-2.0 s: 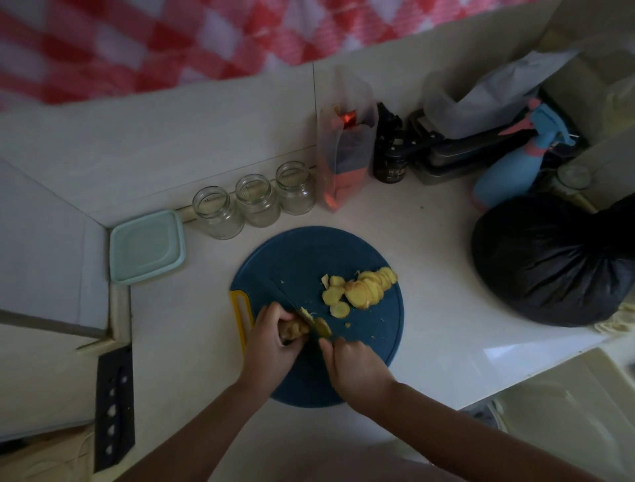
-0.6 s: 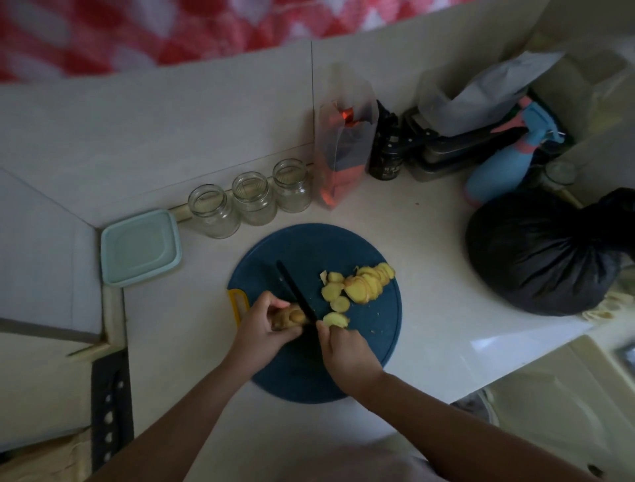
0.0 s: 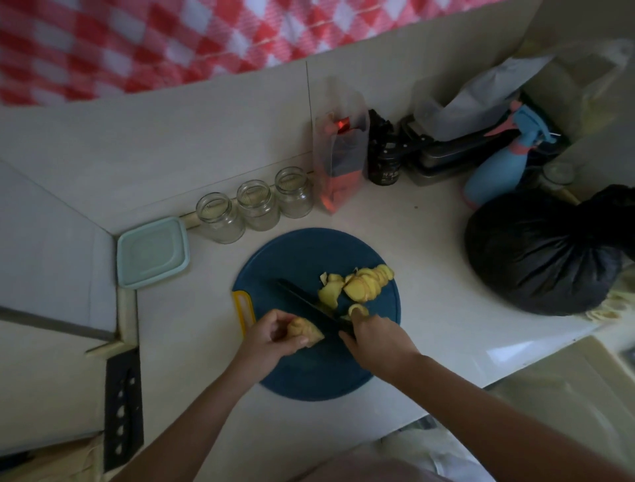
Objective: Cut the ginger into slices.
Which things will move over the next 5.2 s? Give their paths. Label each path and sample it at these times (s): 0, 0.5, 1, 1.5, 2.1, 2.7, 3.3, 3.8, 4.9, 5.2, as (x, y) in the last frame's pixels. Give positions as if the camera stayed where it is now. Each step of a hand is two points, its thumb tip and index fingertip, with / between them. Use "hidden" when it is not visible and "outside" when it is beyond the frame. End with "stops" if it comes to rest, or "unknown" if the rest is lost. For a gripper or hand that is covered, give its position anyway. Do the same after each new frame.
black kitchen knife: (330, 315) (342, 308) (342, 300) (347, 281) (332, 329) (336, 331) (331, 330) (320, 319) (312, 317) (332, 314)
left hand: (306, 340)/(298, 324) (300, 326)/(293, 315) (300, 325)/(284, 313) (308, 326)/(290, 310) (310, 324)/(298, 318) (314, 323)/(293, 311) (314, 324)/(303, 317) (317, 321)/(314, 325) (313, 325)/(295, 311) (315, 340)/(292, 317)
right hand: (339, 326)/(353, 319) (344, 322)/(342, 322) (346, 311)/(350, 301) (350, 288)/(356, 286) (344, 327)/(362, 365) (343, 331)/(363, 361) (337, 332)/(353, 362) (323, 318)/(336, 343) (319, 323)/(327, 355) (337, 317)/(344, 347)

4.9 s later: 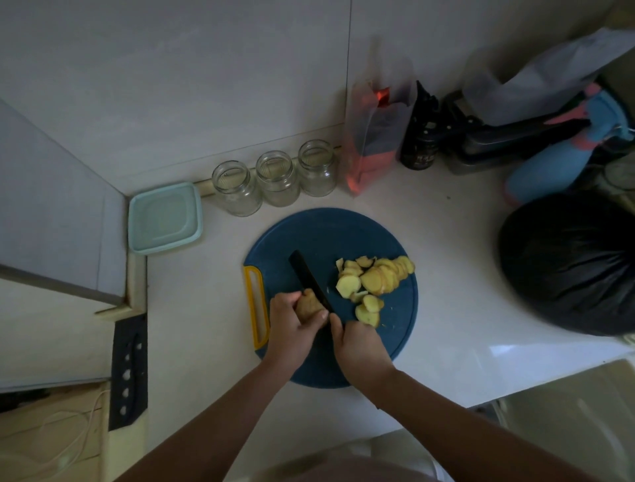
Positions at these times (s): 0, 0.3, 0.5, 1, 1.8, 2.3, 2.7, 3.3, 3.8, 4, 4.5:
black kitchen knife: (325, 305) (346, 305) (352, 311) (355, 322) (345, 329) (344, 327) (337, 320) (342, 331) (339, 322) (332, 307) (343, 330)
chunk of ginger root: (310, 307) (309, 320) (310, 324) (310, 316) (310, 310) stops
left hand: (324, 313)/(308, 297) (326, 329)/(304, 303) (325, 332)/(304, 309) (319, 320)/(302, 300) (321, 314)/(307, 297) (324, 314)/(310, 303) (322, 311)/(310, 310) (323, 311)/(310, 306) (318, 311)/(307, 305) (325, 307)/(319, 309) (322, 307)/(314, 320)
right hand: (332, 312)/(337, 346) (352, 309)/(356, 340) (357, 318)/(373, 348) (358, 328)/(376, 356) (352, 333)/(363, 369) (350, 328)/(360, 367) (344, 321)/(353, 357) (348, 332)/(356, 369) (344, 324)/(356, 361) (334, 306)/(341, 334) (345, 326)/(357, 360)

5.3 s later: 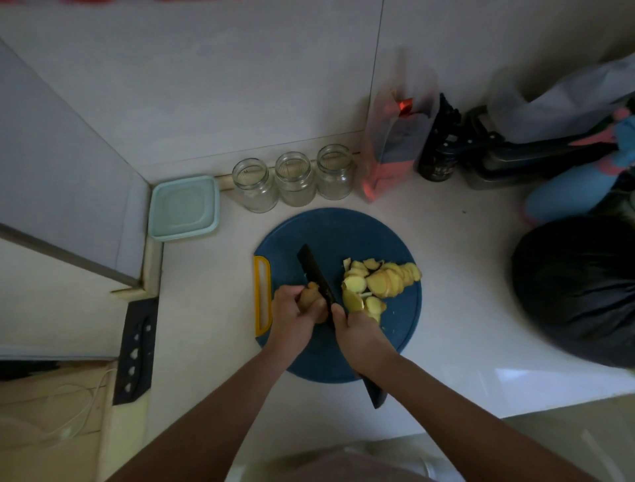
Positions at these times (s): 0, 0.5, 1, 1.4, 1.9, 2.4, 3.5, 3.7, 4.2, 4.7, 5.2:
black kitchen knife: (332, 306) (335, 326) (325, 297) (333, 332) (325, 303) (357, 315) (368, 325) (375, 323) (343, 329) (339, 328) (346, 339)
chunk of ginger root: (313, 301) (311, 301) (310, 299) (312, 301) (311, 300) (312, 307) (315, 332) (314, 334) (320, 321) (323, 323) (325, 320)
left hand: (322, 300)/(318, 305) (326, 304)/(310, 304) (324, 302)/(318, 306) (323, 298)/(312, 298) (316, 299)/(309, 289) (321, 309)/(310, 290) (332, 362)/(313, 313) (331, 354)/(311, 309) (326, 319)/(323, 333) (323, 319)/(321, 336) (334, 324)/(323, 337)
right hand: (333, 307)/(340, 337) (338, 322)/(341, 359) (329, 296)/(333, 324) (339, 331)/(343, 370) (325, 307)/(324, 339) (357, 323)/(371, 338) (372, 343)/(359, 327) (375, 338)/(376, 339) (342, 337)/(357, 339) (347, 329)/(366, 359) (367, 362)/(371, 369)

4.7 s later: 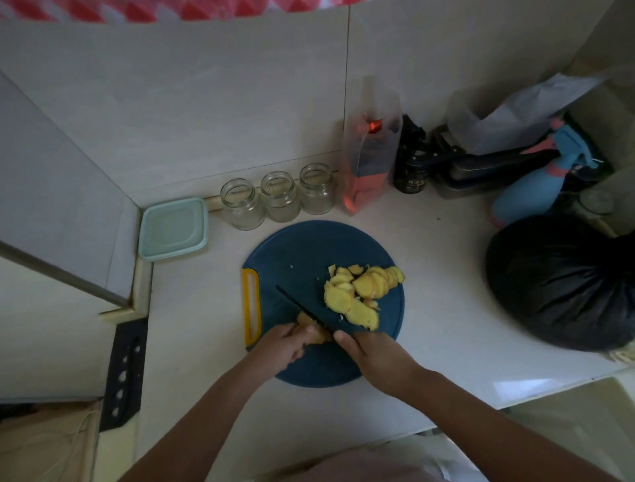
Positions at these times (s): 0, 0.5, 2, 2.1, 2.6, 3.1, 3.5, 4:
black kitchen knife: (327, 330) (334, 338) (327, 341) (325, 340) (324, 332) (335, 345) (323, 330) (310, 316)
left hand: (312, 325)/(311, 342) (323, 329)/(313, 343) (326, 336)/(322, 334) (325, 337)/(322, 334) (331, 336)/(311, 347) (327, 335)/(305, 351) (331, 330)/(315, 346) (327, 334)/(304, 351)
right hand: (335, 330)/(356, 359) (355, 355)/(361, 369) (330, 346)/(355, 381) (329, 346)/(355, 381) (329, 339)/(352, 378) (341, 349)/(364, 386) (327, 329)/(340, 359) (310, 318)/(331, 350)

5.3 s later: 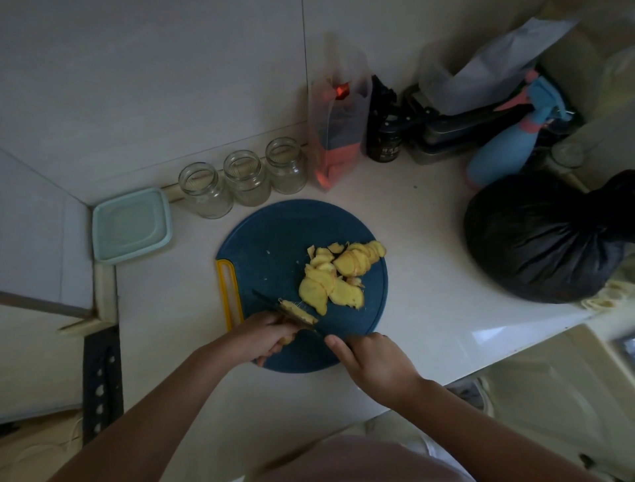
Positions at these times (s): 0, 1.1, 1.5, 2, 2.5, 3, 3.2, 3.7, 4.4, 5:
black kitchen knife: (316, 333) (291, 314) (306, 325) (297, 322) (287, 311) (298, 317) (282, 302) (319, 304) (300, 333) (307, 335)
right hand: (329, 338)/(357, 364) (292, 309)/(314, 337) (310, 327)/(335, 356) (299, 324)/(325, 354) (289, 315)/(317, 345) (299, 321)/(323, 349) (283, 305)/(309, 338) (321, 294)/(343, 333) (311, 340)/(346, 371) (318, 349)/(338, 365)

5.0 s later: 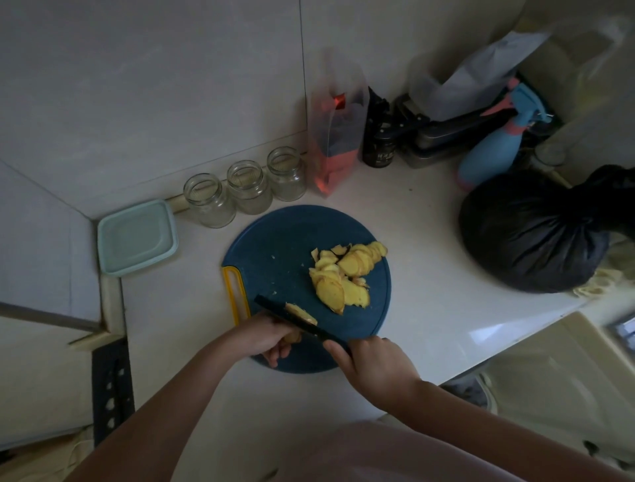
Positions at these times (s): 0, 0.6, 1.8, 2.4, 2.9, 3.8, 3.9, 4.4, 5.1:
black kitchen knife: (319, 334) (314, 333) (303, 321) (309, 326) (312, 322) (295, 313) (307, 322) (282, 304) (326, 312)
left hand: (302, 322)/(298, 342) (303, 326)/(299, 339) (305, 325)/(298, 336) (302, 326)/(297, 335) (305, 320)/(296, 331) (302, 321)/(301, 325) (304, 321)/(304, 325) (301, 321)/(295, 330) (303, 316)/(295, 334)
right hand: (334, 346)/(350, 363) (322, 339)/(352, 373) (309, 327)/(343, 362) (315, 329)/(345, 364) (323, 314)/(328, 349) (301, 317)/(332, 352) (308, 324)/(341, 359) (287, 300)/(315, 332) (333, 305)/(357, 338)

